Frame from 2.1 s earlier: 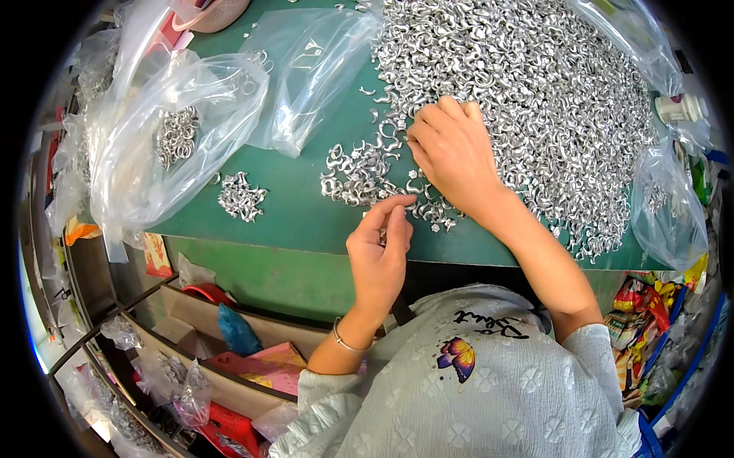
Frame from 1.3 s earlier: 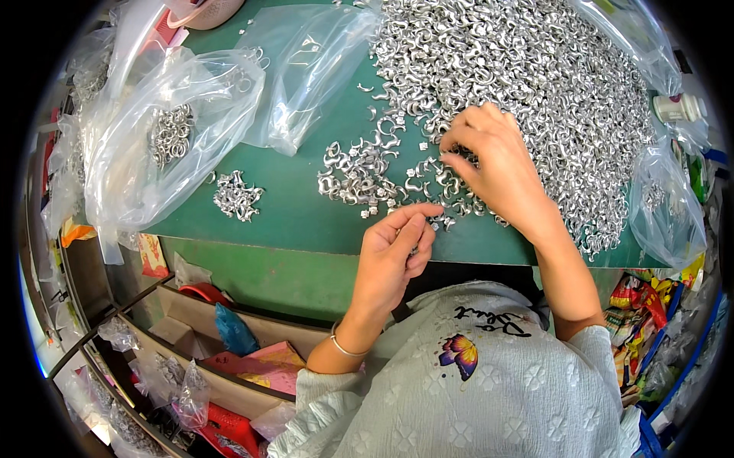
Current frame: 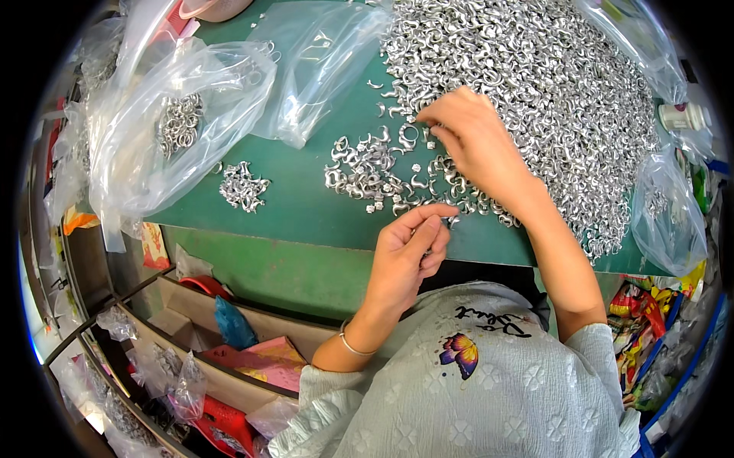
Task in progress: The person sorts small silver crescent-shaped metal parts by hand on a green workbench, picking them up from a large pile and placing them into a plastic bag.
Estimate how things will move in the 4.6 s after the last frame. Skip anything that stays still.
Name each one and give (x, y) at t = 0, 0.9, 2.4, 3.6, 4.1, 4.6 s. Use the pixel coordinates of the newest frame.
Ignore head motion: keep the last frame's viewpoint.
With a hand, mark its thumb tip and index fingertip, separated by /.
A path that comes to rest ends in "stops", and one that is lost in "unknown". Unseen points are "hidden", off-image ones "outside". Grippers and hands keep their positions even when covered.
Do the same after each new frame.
left hand: (437, 217)/(454, 211) (423, 224)/(439, 216) (412, 224)/(416, 210) (461, 246)/(473, 243) (469, 205)/(467, 194) (457, 195)/(456, 190)
right hand: (434, 133)/(426, 121) (473, 224)/(460, 191) (510, 231)/(506, 207) (490, 229)/(502, 192) (509, 207)/(513, 195) (506, 227)/(520, 198)

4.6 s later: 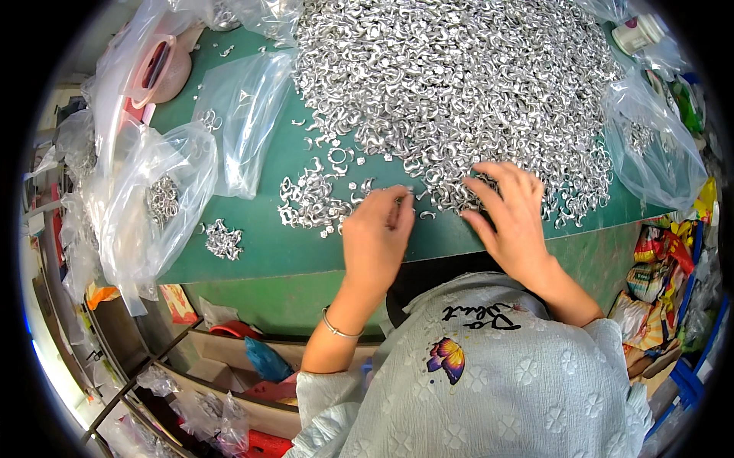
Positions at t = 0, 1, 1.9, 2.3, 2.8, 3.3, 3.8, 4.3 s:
handful of silver crescent parts: hidden (380, 252) (380, 276) (358, 259) hidden hidden hidden hidden
left hand: (405, 198)/(402, 193) (377, 213)/(399, 213) (383, 235)/(402, 233) (378, 237)/(392, 226) (418, 214)/(415, 204) (413, 221)/(410, 212) (402, 224)/(400, 217) (413, 228)/(412, 216)
right hand: (467, 214)/(469, 182) (423, 192)/(421, 185) (412, 212)/(403, 181) (420, 223)/(409, 202) (460, 205)/(457, 190) (449, 207)/(443, 193) (441, 218)/(436, 205) (440, 197)/(443, 190)

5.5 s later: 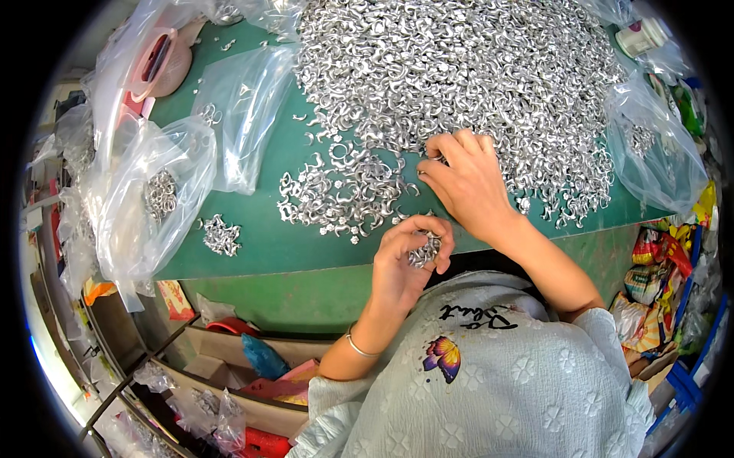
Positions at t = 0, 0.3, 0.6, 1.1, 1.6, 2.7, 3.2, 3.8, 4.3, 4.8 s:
handful of silver crescent parts: (424, 248) (428, 241) (385, 242) (374, 236) (362, 229) (417, 251) (410, 263) (393, 274) stops
left hand: (416, 225)/(440, 231) (408, 206)/(443, 210) (412, 219)/(422, 218) (385, 187)/(386, 173) (376, 194)/(385, 192) (386, 209)/(430, 207) (401, 219)/(432, 231) (404, 243)/(420, 230) (412, 246)/(430, 236) (405, 234)/(425, 238)
right hand: (432, 178)/(428, 167) (436, 200)/(434, 193) (431, 187)/(428, 174) (430, 185)/(429, 174) (459, 166)/(432, 161) (431, 239)/(419, 224) (434, 199)/(435, 188) (435, 202)/(427, 191) (387, 174)/(377, 166) (409, 202)/(387, 181)

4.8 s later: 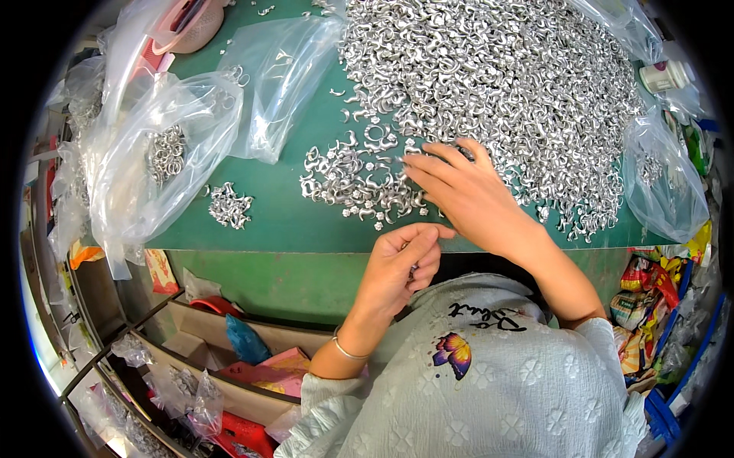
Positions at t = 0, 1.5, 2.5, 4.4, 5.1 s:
handful of silver crescent parts: (412, 270) (417, 263) (430, 259) (430, 278) hidden
left hand: (430, 226)/(448, 233) (426, 221)/(449, 226) (426, 218)/(453, 221) (446, 234)/(462, 257) unknown
right hand: (435, 196)/(417, 172) (457, 181)/(448, 174) (454, 230)/(456, 226) (485, 155)/(482, 128) (432, 176)/(424, 169)

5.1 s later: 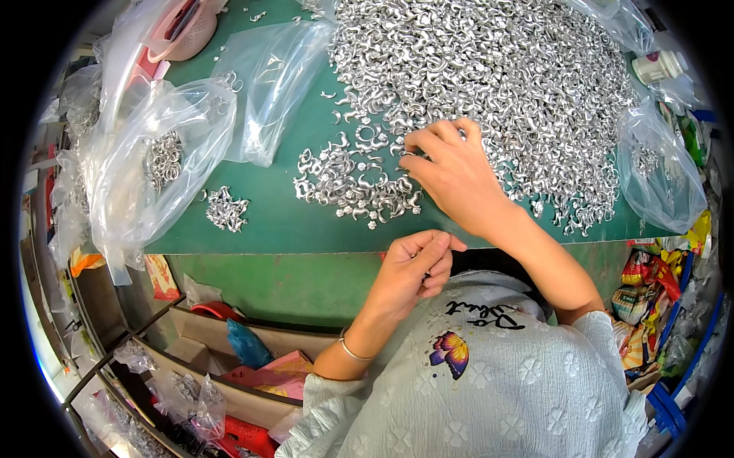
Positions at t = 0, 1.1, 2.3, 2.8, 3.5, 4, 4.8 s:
handful of silver crescent parts: hidden (419, 274) (440, 260) (419, 264) (389, 264) (418, 253) hidden
right hand: (424, 175)/(416, 168) (455, 133)/(449, 137) (461, 252)/(442, 246) (456, 235)/(474, 185) (442, 206)/(431, 186) (485, 210)/(488, 193) (474, 209)/(471, 169)

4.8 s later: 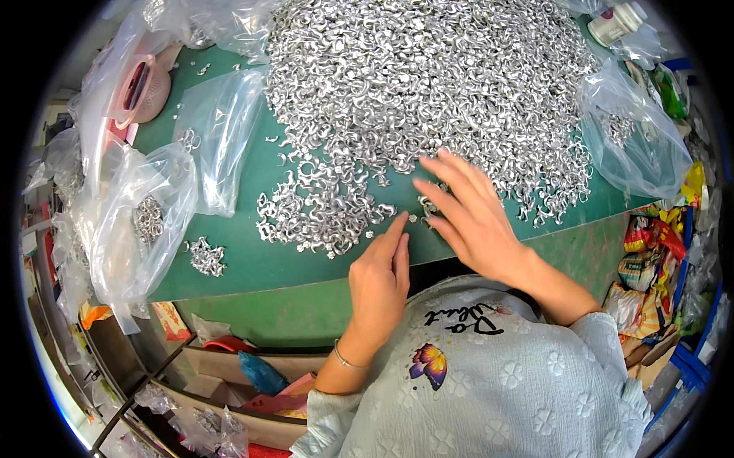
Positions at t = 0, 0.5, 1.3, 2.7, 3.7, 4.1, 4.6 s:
left hand: (403, 239)/(401, 216) (383, 220)/(378, 194) (382, 208)/(385, 197) (417, 227)/(416, 208) (417, 234)/(431, 231) (412, 236)/(426, 240) (417, 234)/(432, 239)
right hand: (431, 220)/(419, 182) (442, 220)/(432, 198) (435, 177)/(435, 166) (455, 205)/(450, 184) (486, 199)/(469, 174) (577, 42)/(566, 32) (558, 20)/(545, 6)

